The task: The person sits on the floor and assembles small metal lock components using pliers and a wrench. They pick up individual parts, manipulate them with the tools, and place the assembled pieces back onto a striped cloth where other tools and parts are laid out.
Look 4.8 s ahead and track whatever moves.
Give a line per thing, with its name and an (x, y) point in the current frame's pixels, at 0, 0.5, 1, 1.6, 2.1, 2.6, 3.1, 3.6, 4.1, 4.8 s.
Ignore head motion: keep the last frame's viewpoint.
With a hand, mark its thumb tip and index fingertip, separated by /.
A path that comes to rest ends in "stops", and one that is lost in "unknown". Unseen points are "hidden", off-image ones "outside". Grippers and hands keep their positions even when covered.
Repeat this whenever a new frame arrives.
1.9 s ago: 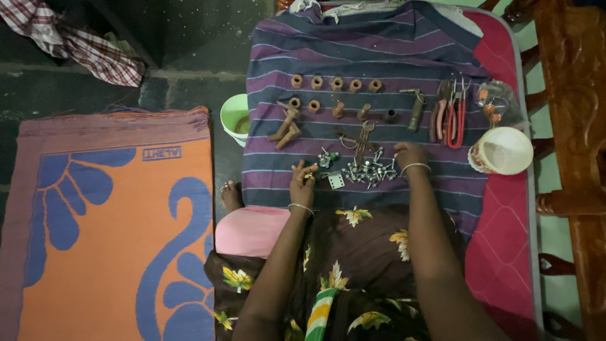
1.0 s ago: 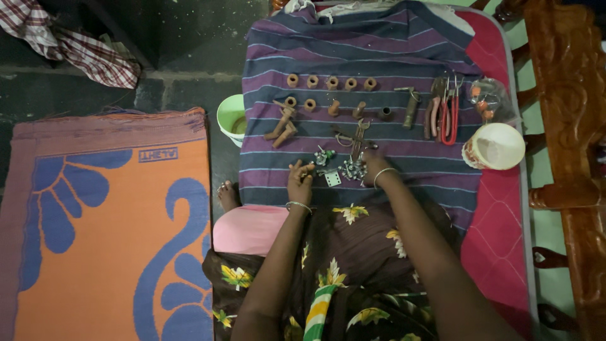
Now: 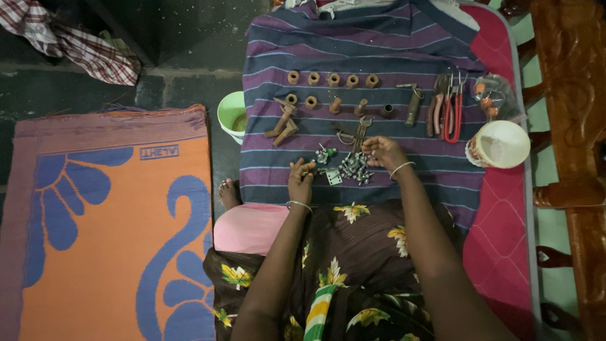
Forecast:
small silver bolt: hidden hidden hidden hidden hidden (350, 170) (332, 181) stops
left hand: (311, 175)/(313, 165) (311, 175)/(313, 165) (310, 175)/(313, 166) (309, 176)/(310, 165) (308, 176)/(307, 165) (321, 178)/(320, 172) (327, 184)/(327, 178) stops
right hand: (371, 152)/(366, 145) (370, 169)/(367, 164) (372, 165)/(371, 163) (368, 162)/(367, 158) (366, 164)/(364, 161) (350, 176)/(351, 171) (337, 184)/(335, 180) (333, 183)/(333, 188) (334, 187)/(332, 181) (335, 187)/(333, 181)

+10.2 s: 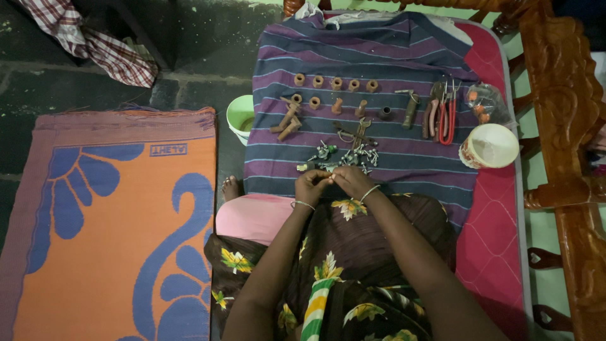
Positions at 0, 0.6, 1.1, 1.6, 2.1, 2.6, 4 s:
left hand: (331, 180)/(329, 175) (318, 173)/(318, 169) (309, 171)/(309, 171) (310, 171)/(309, 172) (316, 174)/(315, 173) stops
right hand: (333, 176)/(339, 182) (364, 156)/(359, 152) (364, 158)/(362, 156) (363, 164)/(361, 159) (361, 166)/(352, 156) (366, 168)/(365, 165) (347, 172)/(346, 167)

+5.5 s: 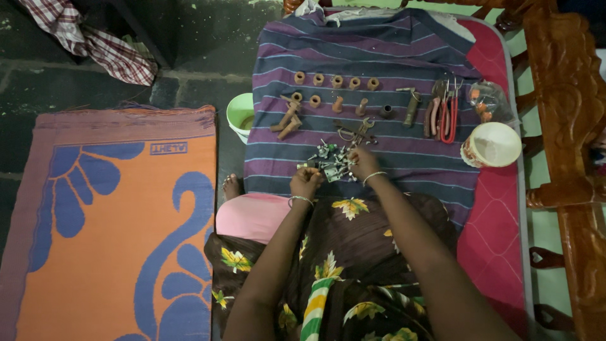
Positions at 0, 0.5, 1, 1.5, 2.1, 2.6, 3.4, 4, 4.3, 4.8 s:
left hand: (318, 173)/(316, 171) (317, 173)/(317, 172) (318, 174)/(317, 172) (318, 174)/(317, 172) (318, 174)/(317, 172) (319, 175)/(318, 173) (321, 182)/(321, 181) stops
right hand: (347, 165)/(349, 155) (365, 148)/(361, 142) (358, 155)/(354, 149) (349, 170)/(349, 159) (365, 150)/(360, 151) (358, 164)/(357, 161) (347, 186)/(359, 158) (352, 158)/(347, 154) (341, 172)/(331, 162) (334, 170)/(334, 168)

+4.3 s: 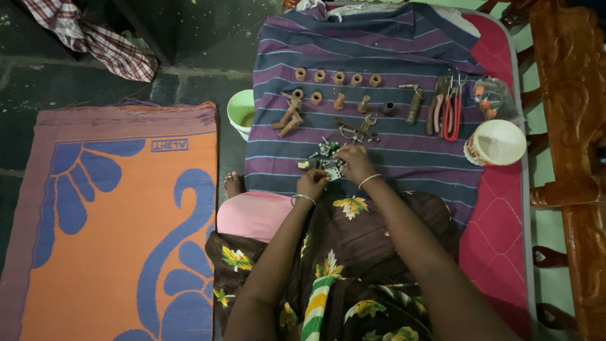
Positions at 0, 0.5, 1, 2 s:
small silver hinge plate with holes: (333, 173) (334, 172) (389, 139) (407, 163)
right hand: (344, 168)/(333, 159) (337, 166)/(337, 164) (394, 143)/(393, 140) (370, 156)/(369, 143)

